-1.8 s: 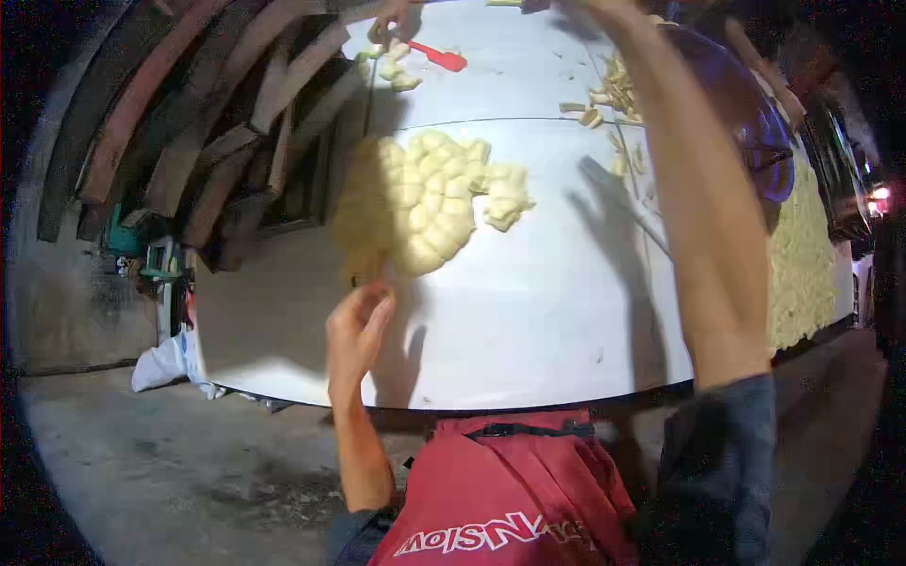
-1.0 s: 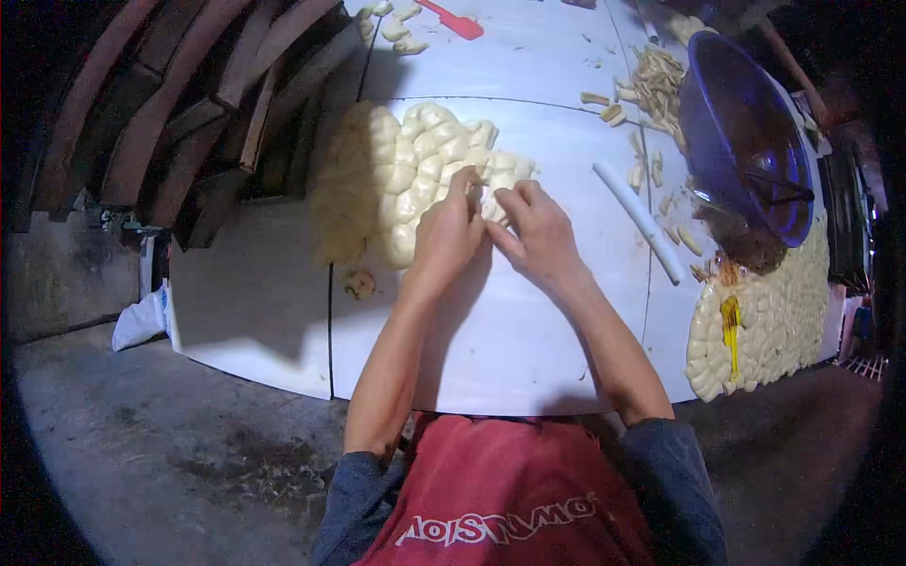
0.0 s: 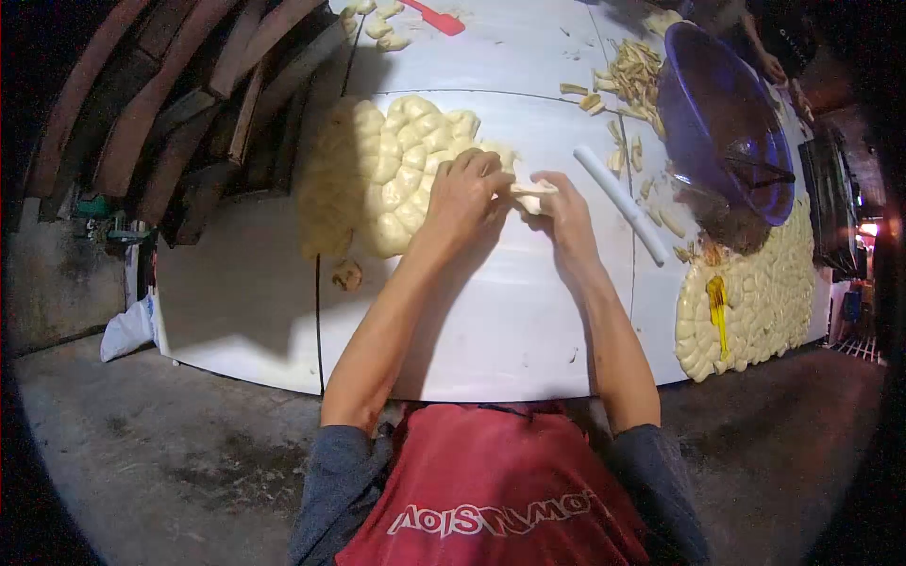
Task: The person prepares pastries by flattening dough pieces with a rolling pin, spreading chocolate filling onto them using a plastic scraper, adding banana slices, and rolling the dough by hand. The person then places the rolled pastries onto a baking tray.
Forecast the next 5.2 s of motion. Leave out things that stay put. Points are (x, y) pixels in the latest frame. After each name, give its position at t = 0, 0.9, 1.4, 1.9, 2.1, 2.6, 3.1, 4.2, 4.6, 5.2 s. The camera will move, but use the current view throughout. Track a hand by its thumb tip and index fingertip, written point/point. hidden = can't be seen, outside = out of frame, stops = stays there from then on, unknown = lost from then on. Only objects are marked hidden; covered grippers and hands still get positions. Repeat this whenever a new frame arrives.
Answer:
white rolling pin: (623, 204) (623, 204) (623, 204) (624, 204) (616, 209) (493, 308) (491, 288) (484, 316) (490, 257) (574, 237)
pale dough piece: (532, 197) (489, 313) (482, 320) (487, 322) (485, 322) (485, 322) (485, 322) (485, 322) (485, 322) (484, 315)
left hand: (505, 201)/(512, 181) (456, 254)/(460, 220) (485, 369)/(482, 324) (488, 384)/(479, 331) (477, 382)/(467, 335) (462, 302)/(442, 258) (471, 269)/(454, 214) (454, 296)/(431, 260) (462, 196)/(447, 156) (479, 311)/(466, 264)
right hand: (539, 195)/(529, 187) (495, 339)/(488, 323) (479, 375)/(486, 313) (628, 236)/(644, 208) (625, 243)/(633, 219) (522, 294)/(527, 257) (514, 310)/(510, 272) (507, 291)/(516, 250) (499, 209)/(506, 169) (489, 314)/(489, 259)

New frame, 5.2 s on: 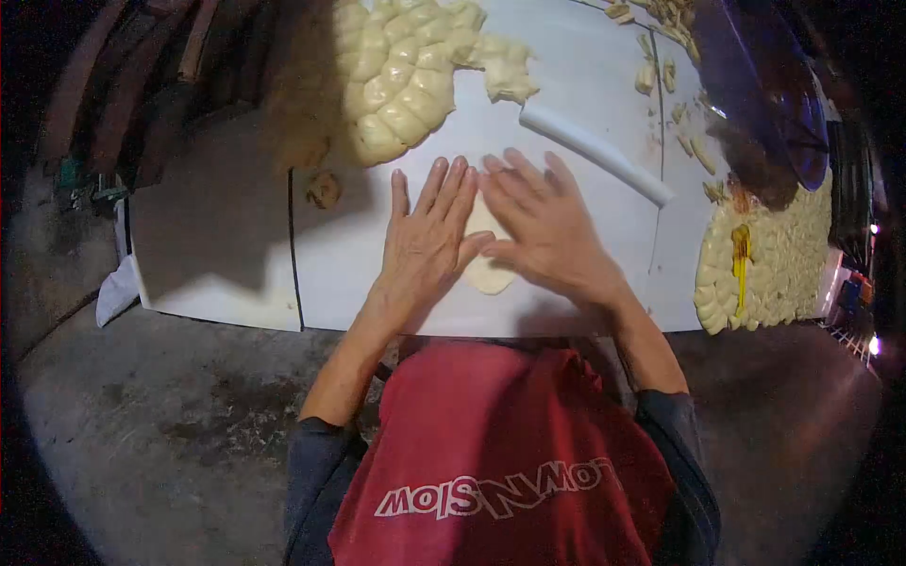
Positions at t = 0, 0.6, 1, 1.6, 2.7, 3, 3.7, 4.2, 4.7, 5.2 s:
white rolling pin: (597, 150) (597, 150) (600, 154) (641, 151) (641, 151) (641, 151) (641, 151) (635, 143) (583, 228) (586, 169)
pale dough piece: (510, 81) (510, 81) (510, 81) (508, 70) (549, 93) (593, 156) (591, 241) (590, 229) stops
left hand: (480, 230)/(466, 173) (492, 334)/(470, 270) (475, 294)/(463, 243) (477, 74)/(508, 25) (512, 82)/(528, 75) (523, 87)/(521, 84) (594, 285)/(606, 237) (599, 296)/(596, 239) (584, 235)/(570, 187) (582, 134)/(566, 79)
right hand: (493, 235)/(495, 168) (503, 335)/(497, 272) (575, 178)/(584, 136) (501, 92)/(515, 62) (528, 88)/(532, 85) (584, 155)/(578, 143) (596, 285)/(614, 221) (639, 205)/(660, 171) (613, 234)/(617, 195) (617, 195)/(615, 149)

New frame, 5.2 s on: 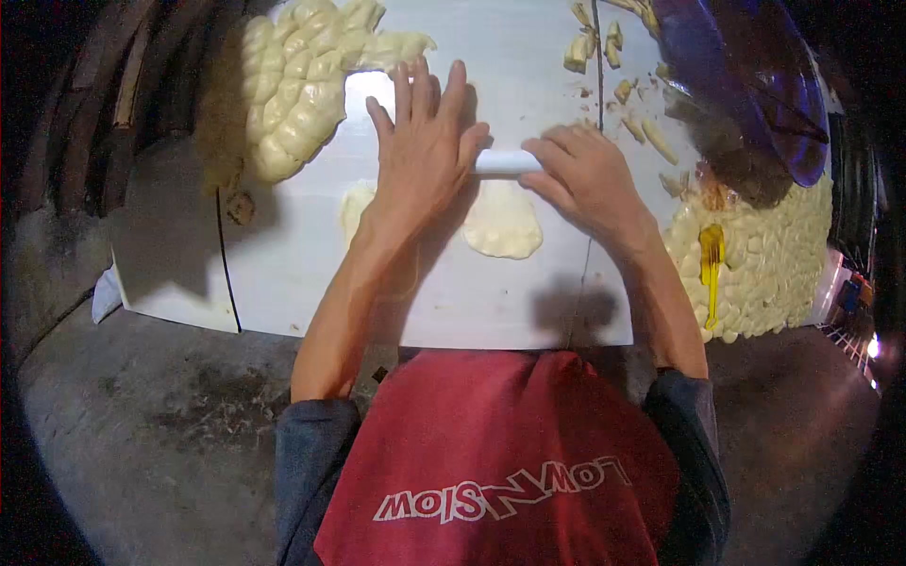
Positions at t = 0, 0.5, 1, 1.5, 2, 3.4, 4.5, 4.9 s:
white rolling pin: (504, 164) (508, 262) (506, 256) (510, 185) (559, 119) (602, 132) stops
yellow plastic scraper: (712, 260) (712, 260) (712, 260) (712, 260) (712, 260) (710, 265) (733, 88) (754, 90)
left hand: (480, 126)/(455, 66) (495, 270)/(474, 214) (491, 269)/(462, 216) (473, 108)/(439, 59) (437, 156)/(406, 98) (362, 290)/(311, 264) (354, 293)/(307, 271) (358, 292)/(309, 271)
right hand: (527, 193)/(526, 139) (530, 281)/(534, 236) (537, 269)/(540, 225) (540, 119)/(561, 75) (577, 154)/(584, 117) (714, 283)/(726, 276) (750, 104)/(743, 103) (772, 107)/(763, 115)

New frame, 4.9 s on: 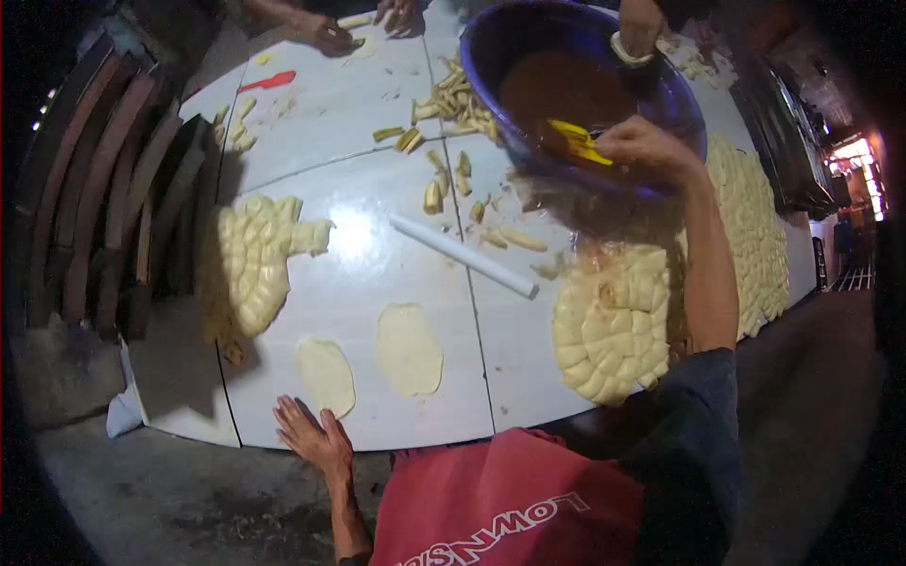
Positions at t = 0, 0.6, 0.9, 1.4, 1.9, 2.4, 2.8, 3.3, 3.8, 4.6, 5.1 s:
yellow plastic scraper: (582, 143) (439, 358) (426, 350) (439, 365) (549, 213) (570, 152) (583, 151) (542, 183) (347, 372) (355, 390) (368, 373)
right hand: (595, 150)/(599, 161) (461, 356)/(461, 342) (449, 358)/(448, 347) (461, 373)/(460, 360) (554, 245)/(555, 233) (587, 164)/(586, 152) (596, 159)/(594, 157) (548, 190)/(547, 185) (358, 383)/(350, 370) (372, 407)/(359, 394) (376, 395)/(378, 374)

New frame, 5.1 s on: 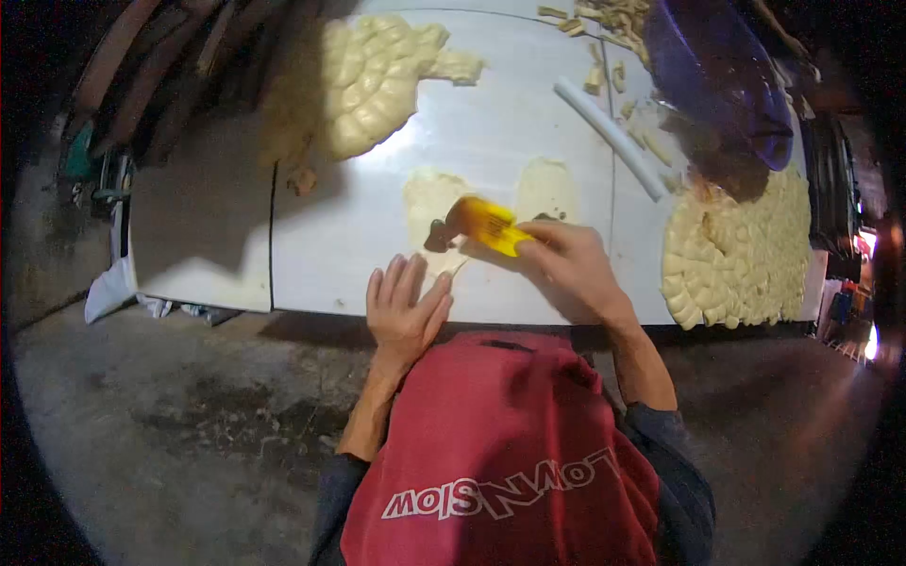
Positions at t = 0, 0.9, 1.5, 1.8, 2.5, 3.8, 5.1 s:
yellow plastic scraper: (493, 228) (748, 173) (713, 217) stops
banana slice: (595, 52) (595, 52) (594, 54) (585, 93) (546, 226) hidden hidden
left hand: (445, 297)/(444, 277) (443, 302)/(429, 272) (440, 302)/(422, 266) (441, 301)/(423, 266) (442, 293)/(427, 262) (502, 218)/(512, 200) (523, 227)/(536, 204)
right hand: (528, 245)/(524, 225) (758, 197)/(758, 193) (605, 56)/(611, 52) (595, 51)/(599, 54) (558, 235)/(552, 224) (590, 224)/(584, 207) (571, 229)/(570, 204)

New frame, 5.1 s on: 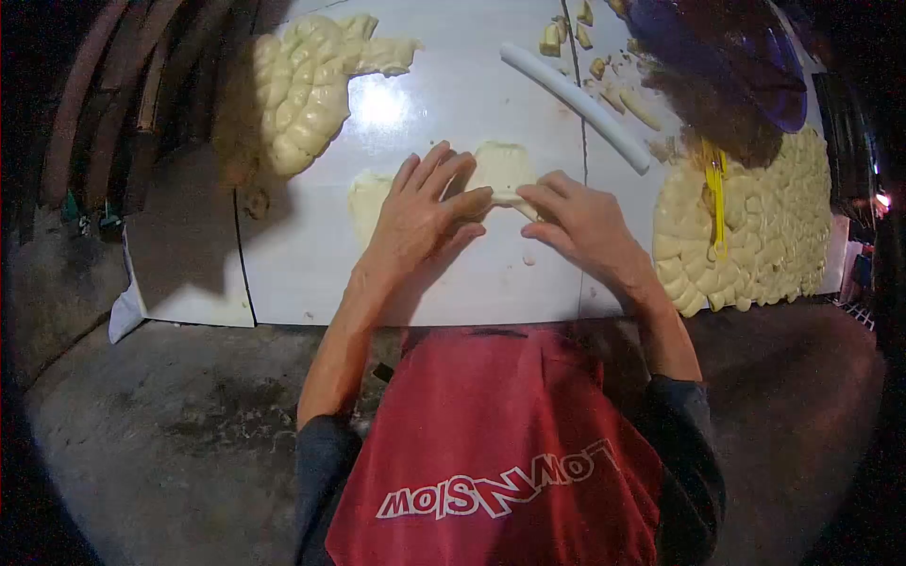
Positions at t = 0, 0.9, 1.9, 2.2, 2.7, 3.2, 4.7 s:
pale dough piece: (367, 209) (367, 209) (367, 209) (367, 209) (367, 209) (367, 209) (393, 196)
pale dough piece: (504, 188) (508, 181) (502, 159) (501, 159) (504, 153) (503, 145) (527, 212)
left hand: (476, 223)/(486, 196) (492, 212)/(492, 148) (477, 171)/(478, 160) (483, 180)/(486, 166) (484, 166)/(488, 150) (488, 151)/(489, 138) (408, 258)/(403, 230)
right hand: (529, 221)/(526, 192) (513, 205)/(512, 148) (528, 170)/(532, 160) (522, 186)/(520, 161) (525, 174)/(518, 145) (518, 160)/(516, 135) (616, 52)/(611, 43)

